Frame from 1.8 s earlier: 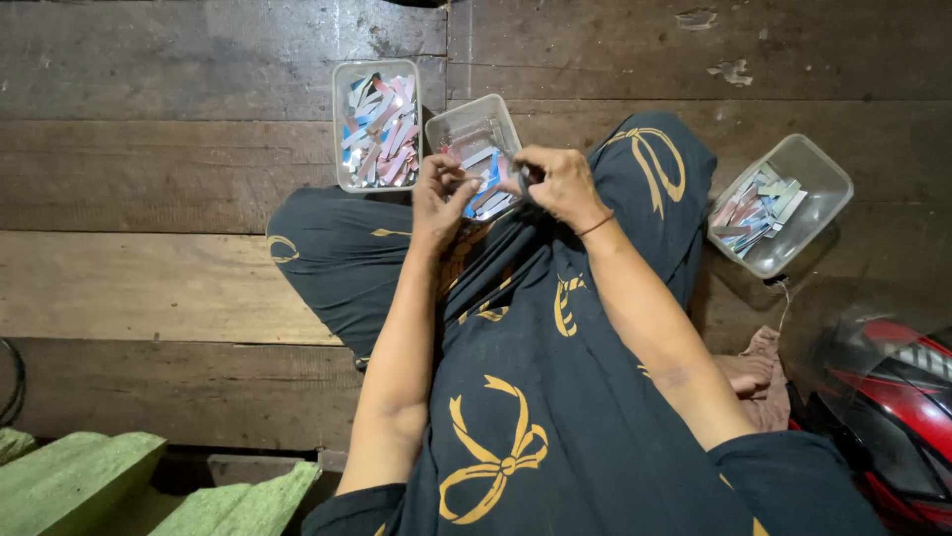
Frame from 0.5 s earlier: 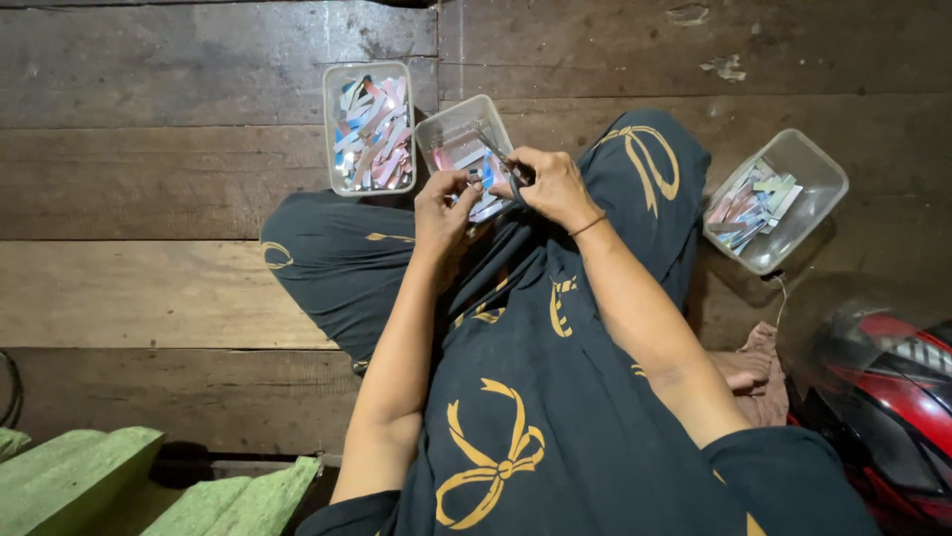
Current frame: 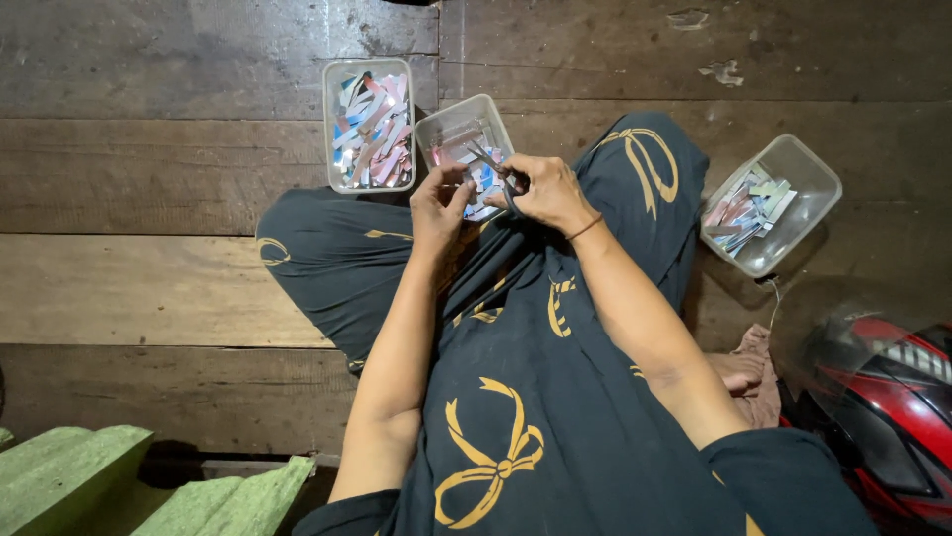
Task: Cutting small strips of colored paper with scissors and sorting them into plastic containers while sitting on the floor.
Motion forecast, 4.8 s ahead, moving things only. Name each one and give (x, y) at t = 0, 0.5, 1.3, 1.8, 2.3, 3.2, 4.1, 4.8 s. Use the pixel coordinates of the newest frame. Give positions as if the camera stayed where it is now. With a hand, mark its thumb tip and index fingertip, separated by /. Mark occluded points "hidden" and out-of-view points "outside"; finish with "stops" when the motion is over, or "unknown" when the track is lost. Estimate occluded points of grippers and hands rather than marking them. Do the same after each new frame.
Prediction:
black-handled scissors: (500, 173) (502, 169) (504, 168) (496, 183) (489, 188) (488, 190) (501, 161) (533, 133)
small blue paper strip: (469, 176) (470, 177) (468, 176) (464, 170) (467, 178) (466, 176) (465, 162) (455, 151)
left hand: (474, 183)/(468, 165) (483, 185)/(466, 170) (482, 184)/(465, 166) (469, 175)/(463, 160) (479, 181)/(472, 171) (477, 178)/(473, 178) (471, 162)/(466, 155) (459, 159)/(459, 145)
right hand: (490, 201)/(500, 177) (496, 199)/(504, 174) (497, 196)/(504, 174) (486, 210)/(496, 180) (482, 210)/(491, 182) (485, 206)/(488, 182) (483, 169)/(501, 145) (520, 152)/(534, 122)

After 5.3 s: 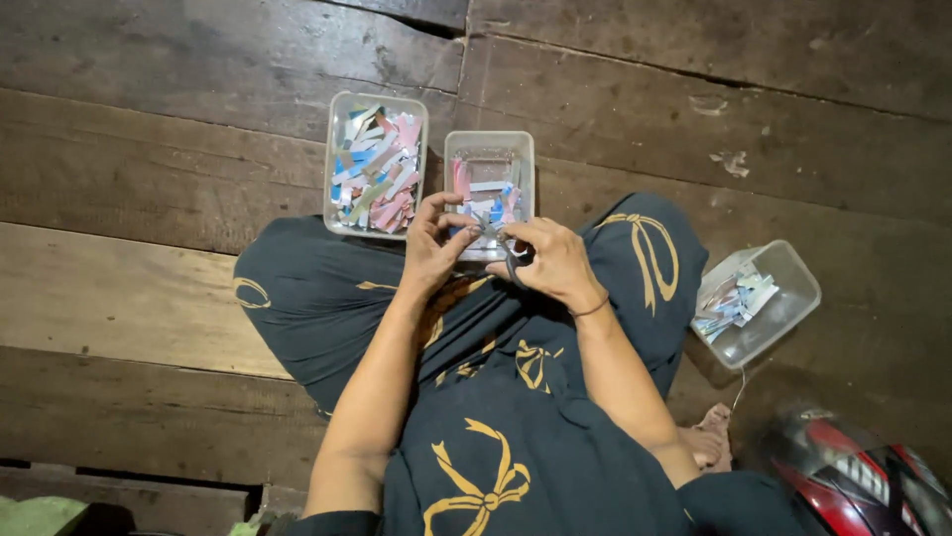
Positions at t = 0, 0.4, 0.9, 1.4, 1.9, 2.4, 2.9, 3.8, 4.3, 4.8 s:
left hand: (477, 229)/(461, 195) (484, 236)/(465, 208) (482, 235)/(461, 212) (471, 221)/(459, 202) (477, 217)/(466, 203) (477, 223)/(476, 206) (477, 225)/(465, 203) (486, 226)/(468, 214) (487, 227)/(467, 207) (492, 237)/(474, 209)

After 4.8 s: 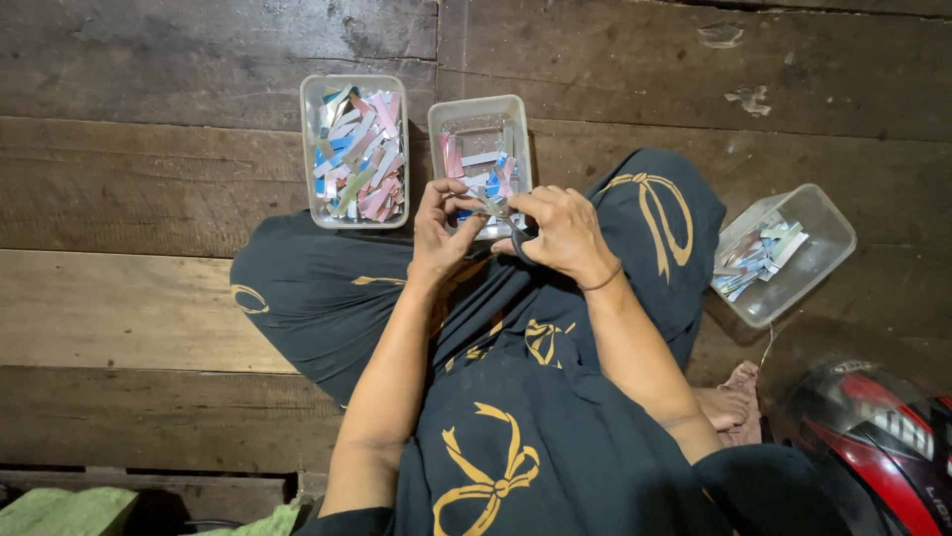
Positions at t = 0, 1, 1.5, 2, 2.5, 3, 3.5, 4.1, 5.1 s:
black-handled scissors: (509, 223) (508, 226) (508, 224) (518, 196) (528, 185) (526, 189) (530, 194) (542, 179) (525, 184)
left hand: (487, 216)/(464, 188) (484, 219)/(461, 190) (477, 216)/(457, 196) (420, 192)/(429, 184) (484, 225)/(493, 199) (480, 222)/(485, 210) (476, 213)/(490, 183) (493, 211)/(492, 194) (481, 212)/(494, 194)
right hand: (494, 246)/(512, 212) (495, 248)/(511, 216) (496, 240)/(508, 213) (500, 225)/(516, 200) (509, 212)/(528, 181) (507, 213)/(525, 183) (506, 216)/(529, 183) (515, 201)/(544, 167) (525, 201)/(528, 163)

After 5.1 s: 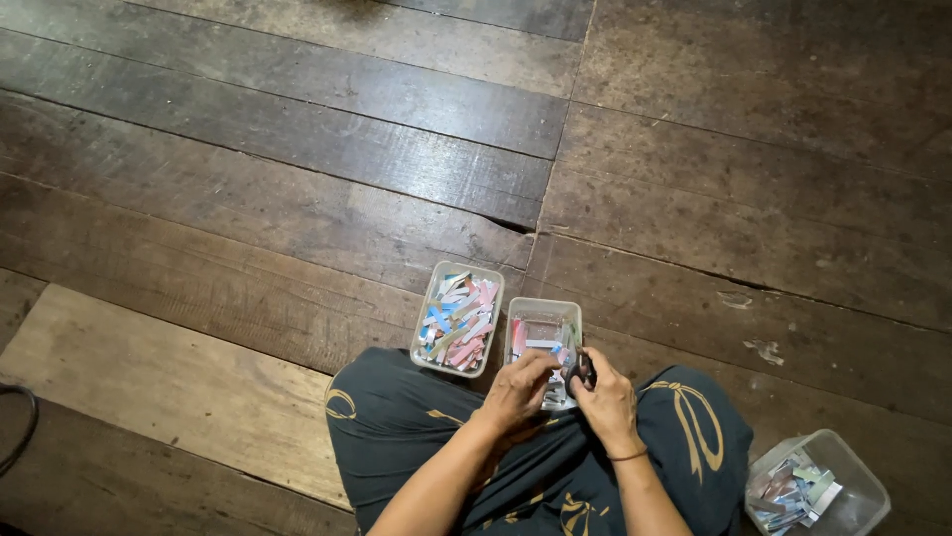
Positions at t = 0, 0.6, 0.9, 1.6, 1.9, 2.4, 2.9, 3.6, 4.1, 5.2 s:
black-handled scissors: (579, 365) (573, 369) (577, 370) (575, 373) (577, 373) (570, 374) (561, 378) (558, 381) (567, 374) (563, 385)
bright blue paper strip: (559, 360) (558, 362) (559, 360) (558, 360) (555, 357) (537, 353) (539, 359) (538, 363) (539, 350) (541, 361)
left hand: (545, 374)/(559, 361) (552, 376)/(558, 363) (550, 376)/(557, 360) (548, 372)/(556, 362) (548, 369)/(553, 355) (538, 358)/(532, 343) (538, 364)/(527, 343) (539, 366)/(526, 350) (545, 361)/(530, 340) (547, 373)/(535, 348)
right hand: (577, 379)/(583, 349) (573, 383)/(575, 354) (569, 380)/(579, 353) (567, 382)/(574, 354) (566, 385)/(575, 360) (567, 396)/(567, 363) (563, 401)/(565, 366) (563, 402)/(561, 368) (569, 392)/(564, 364) (572, 404)/(563, 373)

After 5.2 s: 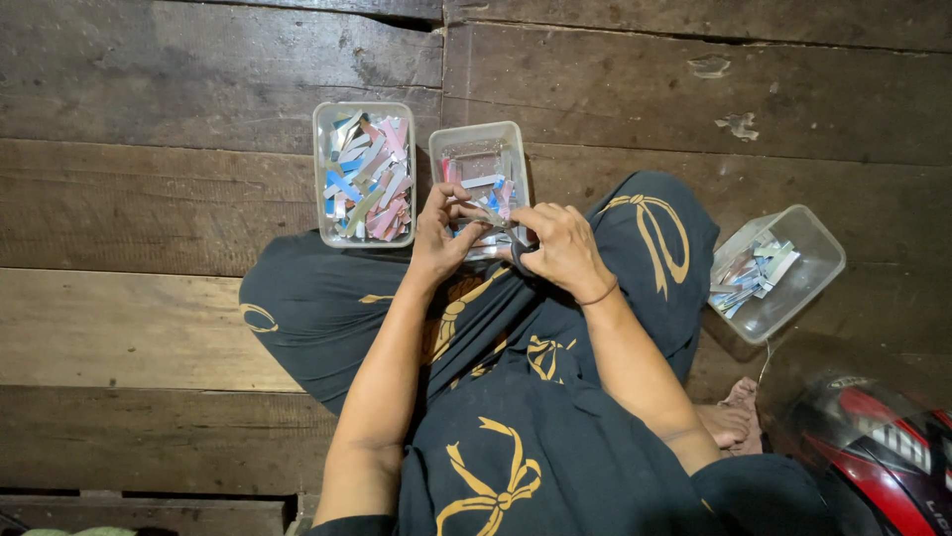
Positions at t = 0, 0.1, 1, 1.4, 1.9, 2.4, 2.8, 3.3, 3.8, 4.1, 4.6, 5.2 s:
black-handled scissors: (510, 234) (510, 233) (516, 217) (509, 228) (508, 229) (508, 230) (512, 220) (504, 227) (507, 230) (508, 231) (508, 234) (527, 211)
bright blue paper strip: (479, 213) (478, 213) (474, 211) (482, 207) (486, 212) (486, 213) (490, 208) (475, 212) (478, 214) (479, 215) (477, 217) (426, 197)
left hand: (489, 224)/(469, 199) (487, 223)/(469, 197) (480, 213)/(456, 189) (478, 210)/(469, 191) (493, 220)/(484, 201) (493, 220)/(484, 203) (489, 215)/(483, 201) (482, 218)/(463, 188) (482, 222)/(464, 198) (485, 223)/(463, 199) (485, 225)/(461, 203) (450, 205)/(436, 194)
right hand: (524, 252)/(508, 220) (525, 251)/(508, 220) (495, 241)/(509, 212) (497, 246)/(509, 213) (494, 249)/(508, 214) (491, 249)/(507, 215) (497, 241)/(509, 209) (497, 251)/(511, 219) (507, 252)/(510, 219) (500, 251)/(511, 222) (500, 253)/(512, 227) (506, 221)/(520, 203)

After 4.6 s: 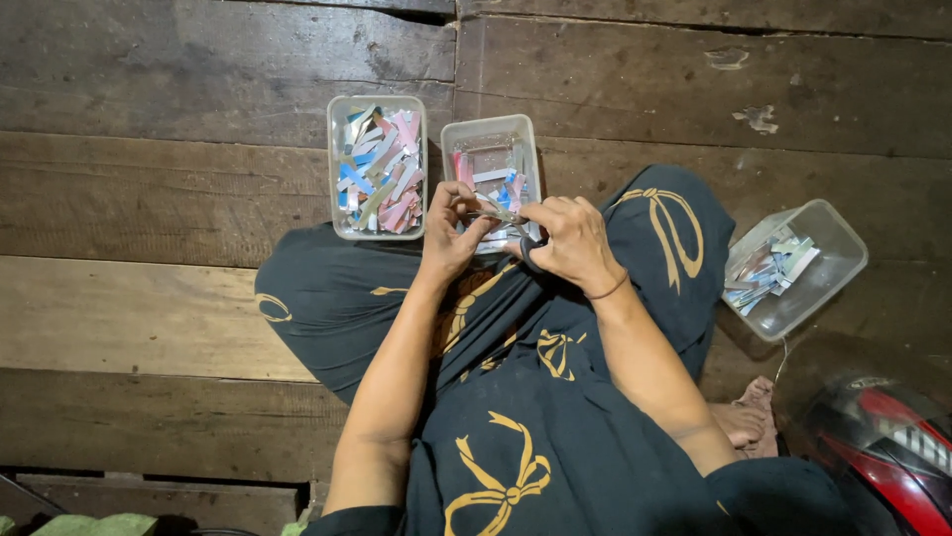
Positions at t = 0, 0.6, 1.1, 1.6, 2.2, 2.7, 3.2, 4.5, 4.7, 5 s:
black-handled scissors: (519, 228) (538, 204) (552, 190) (546, 196) (517, 221) (518, 225) (517, 224) (523, 235) stops
bright blue paper strip: (488, 210) (438, 190) (415, 178) stops
left hand: (496, 218)/(472, 196) (461, 198)/(447, 187) (446, 190)/(462, 183) (484, 212)/(495, 195) (498, 218)/(493, 199) (503, 223)/(498, 217) (502, 221)/(498, 212) (497, 224)/(479, 198) stops
right hand: (511, 247)/(523, 221) (517, 214)/(532, 196) (528, 204)/(551, 187) (529, 208)/(543, 188) (501, 244)/(517, 212) (526, 243)/(511, 209) (510, 243)/(514, 216) (507, 257)/(522, 228) stops

